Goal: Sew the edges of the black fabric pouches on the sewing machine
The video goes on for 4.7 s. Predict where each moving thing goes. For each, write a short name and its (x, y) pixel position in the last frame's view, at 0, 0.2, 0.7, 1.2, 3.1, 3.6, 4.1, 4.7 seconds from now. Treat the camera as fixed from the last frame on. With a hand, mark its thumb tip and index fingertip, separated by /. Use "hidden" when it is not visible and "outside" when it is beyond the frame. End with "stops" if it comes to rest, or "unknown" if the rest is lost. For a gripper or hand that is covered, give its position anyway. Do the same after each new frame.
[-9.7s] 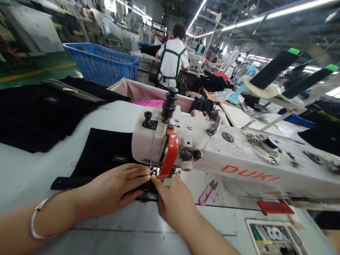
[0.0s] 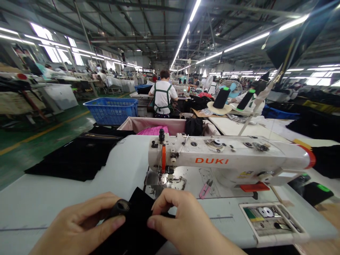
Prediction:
black zippered fabric pouch: (137, 228) (133, 230) (105, 239) (124, 204) (125, 194) stops
left hand: (121, 217)/(121, 210) (121, 213)/(121, 200) (133, 203)/(139, 194) (157, 177)/(158, 178) (147, 223)/(157, 192) (144, 238)/(153, 225) (143, 222)/(154, 214) (140, 226)/(159, 215)
right hand: (150, 225)/(153, 221) (150, 225)/(155, 223) (130, 254)/(123, 243) (158, 198)/(157, 198) (157, 215)/(155, 212) (170, 223)/(159, 216) (167, 190)/(170, 189) (158, 235)/(156, 240)

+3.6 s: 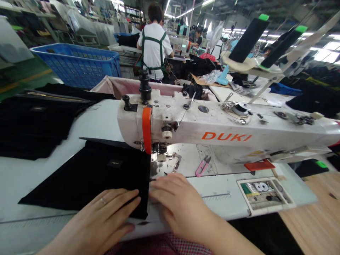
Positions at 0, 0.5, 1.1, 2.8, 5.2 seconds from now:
black zippered fabric pouch: (96, 177) (97, 177) (98, 178) (101, 154) (111, 210)
left hand: (127, 224)/(139, 208) (126, 206)/(140, 195) (122, 211)/(146, 199) (136, 180)/(149, 181) (132, 159)/(146, 157)
right hand: (159, 207)/(145, 201) (157, 168)/(160, 167) (144, 221)/(141, 225) (151, 191)/(145, 188) (154, 176)/(146, 174)

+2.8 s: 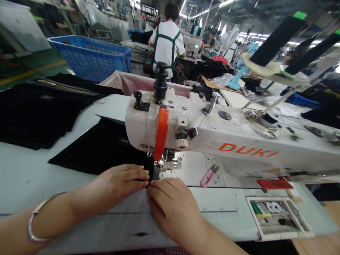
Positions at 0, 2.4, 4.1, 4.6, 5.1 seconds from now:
black zippered fabric pouch: (104, 150) (107, 212) (105, 214) (104, 209) (112, 184)
left hand: (136, 181)/(150, 184) (135, 159)/(150, 158) unknown
right hand: (151, 196)/(146, 192) (156, 179)/(148, 176) outside outside (144, 231)/(139, 233)

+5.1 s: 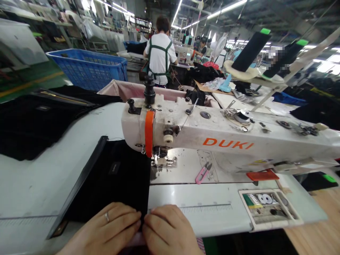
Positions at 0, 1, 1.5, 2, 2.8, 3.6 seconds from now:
black zippered fabric pouch: (112, 184) (116, 143) (117, 137) (110, 154) (92, 194) (96, 187)
left hand: (127, 223)/(142, 228) (139, 162)/(147, 164) unknown
right hand: (143, 227)/(138, 230) (155, 176)/(150, 170) (156, 173)/(151, 172) (163, 171)/(160, 172) (146, 200)/(151, 201) (153, 193)/(147, 186)

